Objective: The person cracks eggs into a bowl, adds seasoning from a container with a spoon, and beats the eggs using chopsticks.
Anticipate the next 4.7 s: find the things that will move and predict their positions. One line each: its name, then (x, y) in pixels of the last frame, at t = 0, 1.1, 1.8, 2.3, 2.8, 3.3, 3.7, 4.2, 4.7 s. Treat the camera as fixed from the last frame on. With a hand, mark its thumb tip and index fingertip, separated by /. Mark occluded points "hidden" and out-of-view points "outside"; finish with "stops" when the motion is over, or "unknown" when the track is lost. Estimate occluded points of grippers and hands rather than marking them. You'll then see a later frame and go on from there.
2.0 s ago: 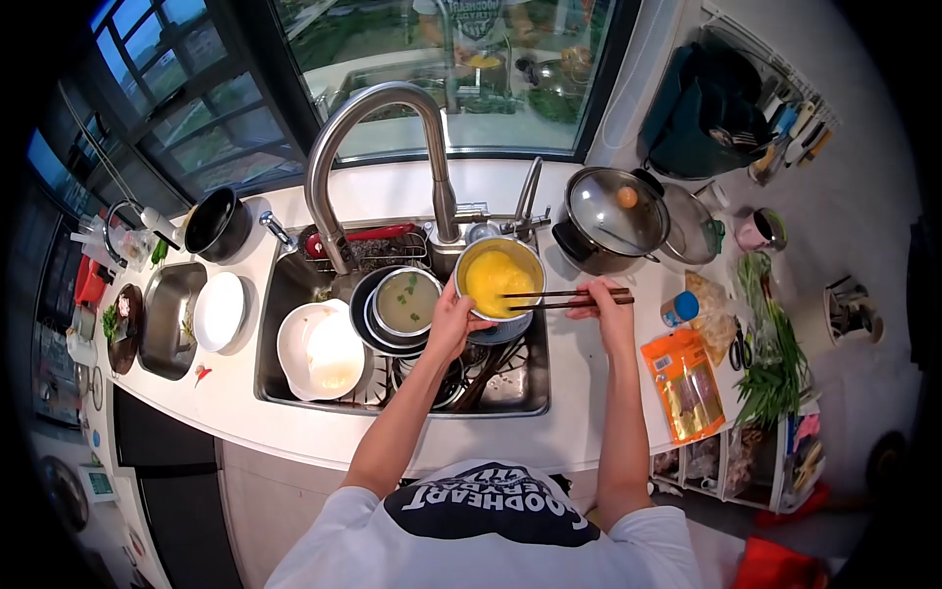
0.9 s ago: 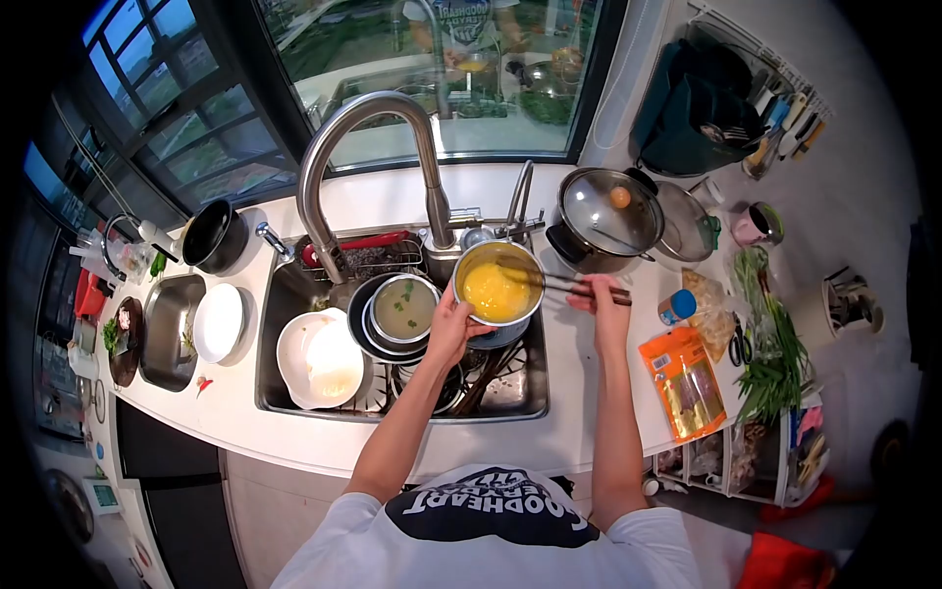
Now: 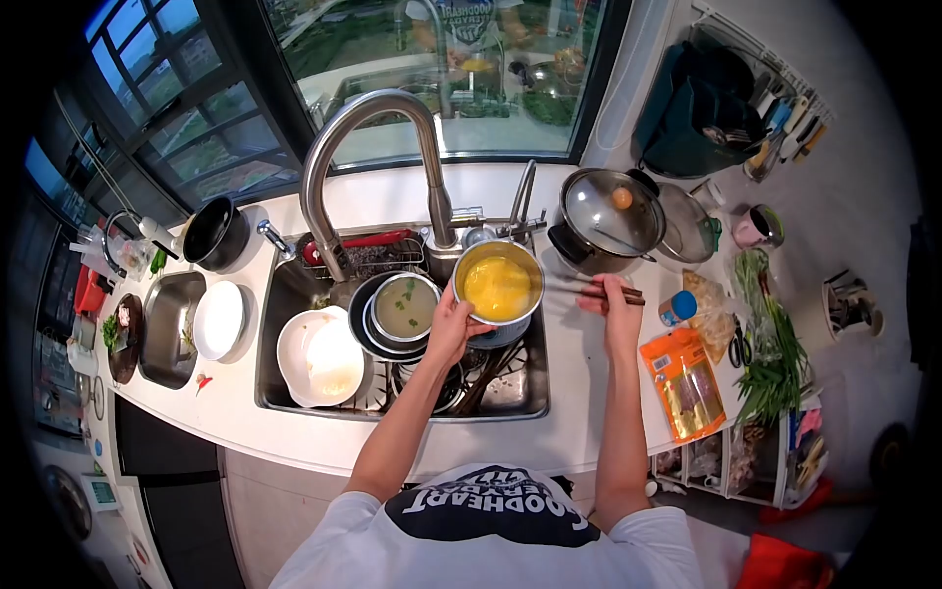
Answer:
pair of dark wooden chopsticks: (577, 286) (565, 303) (567, 302) (569, 301) (569, 298) (570, 292) (563, 298) (564, 289) (563, 290)
right hand: (610, 277)/(596, 280) (598, 282)/(585, 289) (597, 281)/(584, 289) (603, 278)/(589, 286) (602, 280)/(588, 286) (604, 279)/(590, 283) (585, 283)/(573, 290) stops

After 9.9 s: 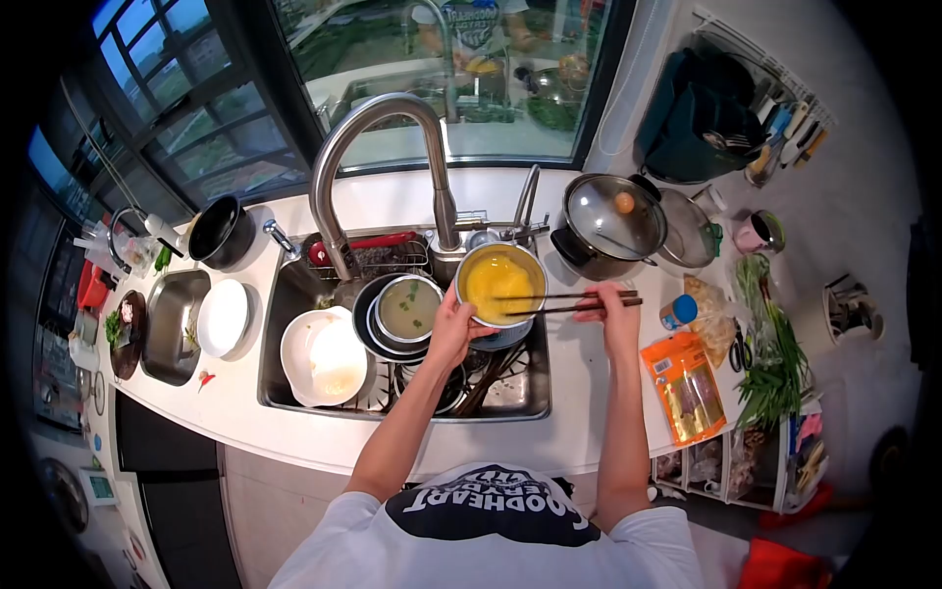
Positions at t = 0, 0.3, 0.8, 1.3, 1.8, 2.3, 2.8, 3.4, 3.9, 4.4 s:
pair of dark wooden chopsticks: (570, 302) (578, 283) (576, 284) (575, 286) (577, 284) (582, 291) (575, 299) stops

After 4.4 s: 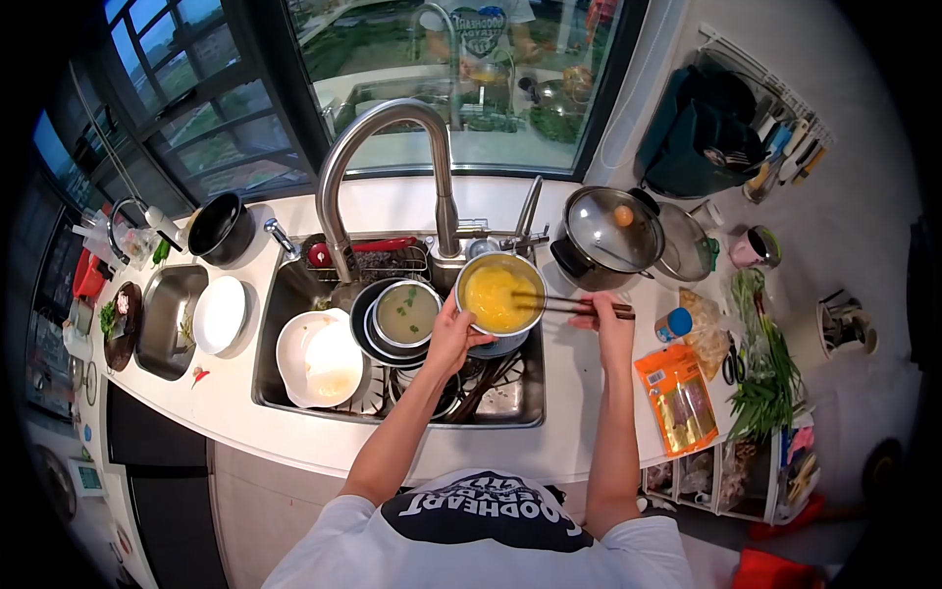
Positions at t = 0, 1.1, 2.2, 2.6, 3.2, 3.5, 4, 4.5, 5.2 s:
small steel bowl of beaten eggs: (500, 294) (499, 295) (499, 294) (500, 294) (516, 300) (532, 310) (602, 355) (660, 417) (670, 469)
pair of dark wooden chopsticks: (573, 305) (575, 308) (574, 303) (568, 310) (585, 326) (596, 340) (656, 391) (702, 463) (693, 526)
left hand: (474, 317)/(468, 281) (474, 319)/(469, 284) (474, 316)/(470, 282) (475, 318)/(473, 285) (488, 322)/(487, 287) (503, 331)/(506, 295) (571, 363)/(582, 334) (637, 416)/(648, 394) (649, 465)/(664, 444)
right hand: (599, 293)/(585, 298) (604, 290)/(590, 293) (600, 292)/(585, 296) (600, 297)/(585, 300) (614, 315)/(598, 320) (630, 329)/(615, 332) (693, 392)/(678, 390) (724, 474)/(712, 469) (713, 541)/(704, 533)

